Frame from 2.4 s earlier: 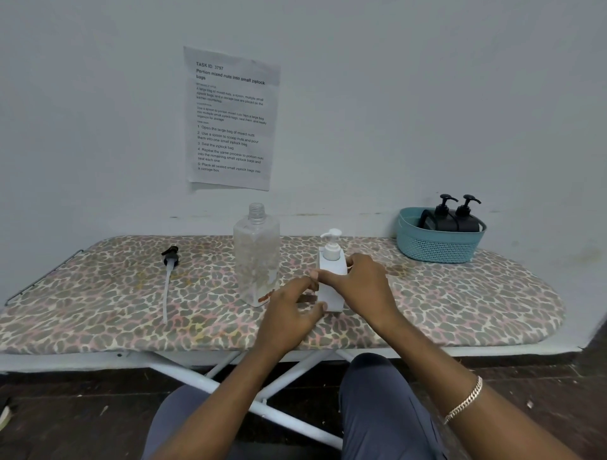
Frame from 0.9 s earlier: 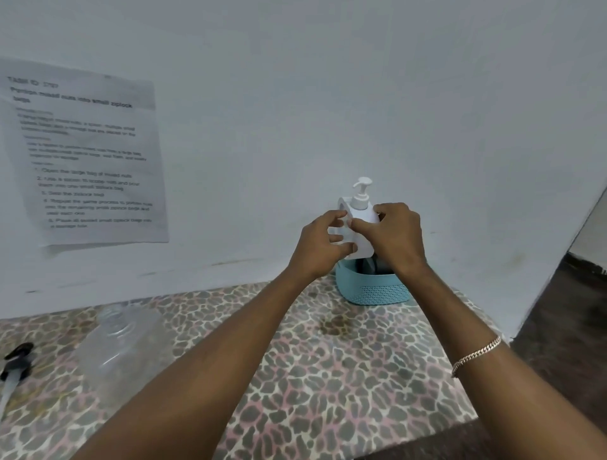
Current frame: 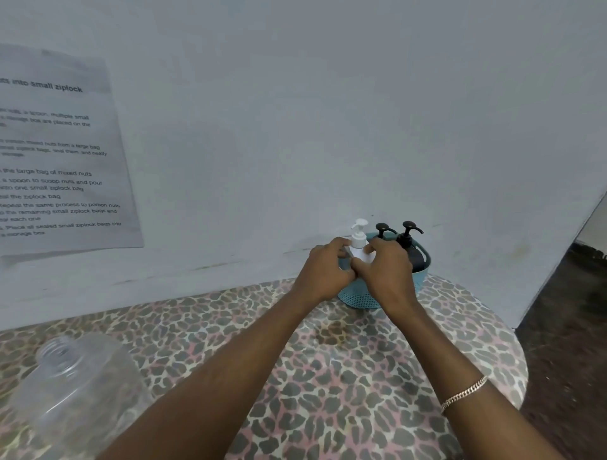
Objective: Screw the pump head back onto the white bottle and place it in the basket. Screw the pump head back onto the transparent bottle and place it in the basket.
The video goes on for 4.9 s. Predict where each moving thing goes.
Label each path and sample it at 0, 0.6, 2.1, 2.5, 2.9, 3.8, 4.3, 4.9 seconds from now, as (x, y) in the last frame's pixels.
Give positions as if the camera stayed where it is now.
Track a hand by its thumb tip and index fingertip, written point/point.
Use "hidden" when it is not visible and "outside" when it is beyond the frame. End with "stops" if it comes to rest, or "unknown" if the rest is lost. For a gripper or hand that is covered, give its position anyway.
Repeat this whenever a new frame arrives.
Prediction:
transparent bottle: (81, 398) (81, 398) (81, 398) (81, 398) (81, 398) (81, 398) (81, 398) (90, 419)
left hand: (350, 272)/(350, 247) (345, 284)/(350, 270) outside outside outside outside outside (93, 416)/(35, 367)
right hand: (353, 257)/(364, 257) (366, 272)/(362, 276) outside outside outside outside outside outside

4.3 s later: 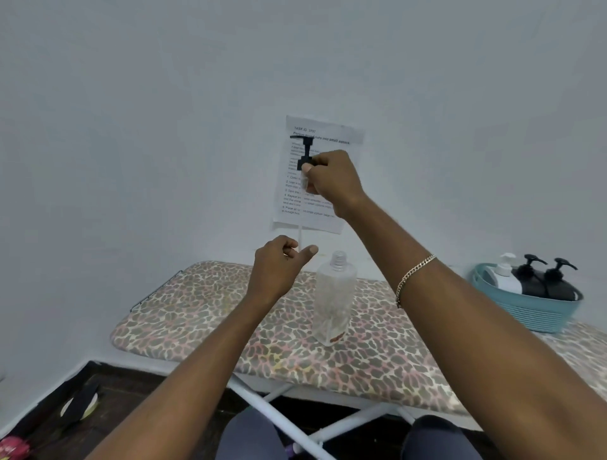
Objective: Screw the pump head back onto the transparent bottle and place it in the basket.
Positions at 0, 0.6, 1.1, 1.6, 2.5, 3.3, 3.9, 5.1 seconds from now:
black pump head with tube: (305, 164) (363, 142) (359, 174) (354, 226) (356, 254) stops
transparent bottle: (334, 300) (334, 301) (335, 302) (342, 305) (347, 307) (350, 312) stops
left hand: (314, 245)/(297, 246) (353, 289)/(321, 265) (347, 290)/(323, 273) (352, 291)/(327, 269) (360, 290)/(335, 261) (359, 296)/(338, 271) stops
right hand: (310, 174)/(311, 183) (366, 150)/(355, 148) (361, 180)/(353, 176) (356, 230)/(349, 224) (359, 259)/(353, 249) (344, 270)/(358, 258) (345, 265)/(350, 256) (352, 266)/(351, 254)

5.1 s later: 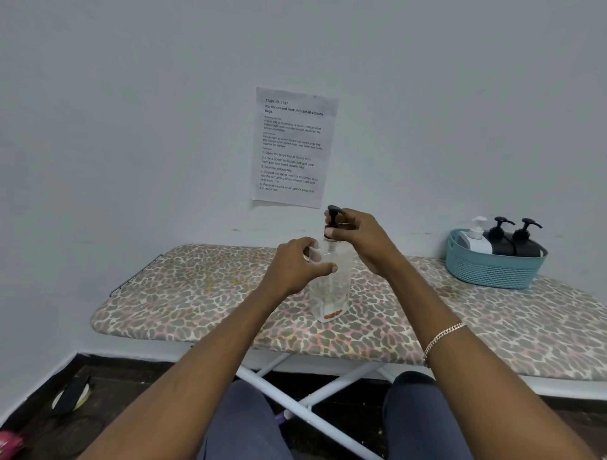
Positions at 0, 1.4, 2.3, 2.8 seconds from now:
black pump head with tube: (333, 227) (341, 227) (428, 194) (444, 201)
transparent bottle: (330, 280) (335, 278) (423, 235) (438, 237)
left hand: (336, 263)/(316, 244) (339, 287)/(322, 260) (432, 240)/(410, 217) (445, 242)/(426, 223)
right hand: (327, 234)/(327, 223) (335, 235)/(338, 225) (427, 201)/(425, 192) (443, 206)/(442, 198)

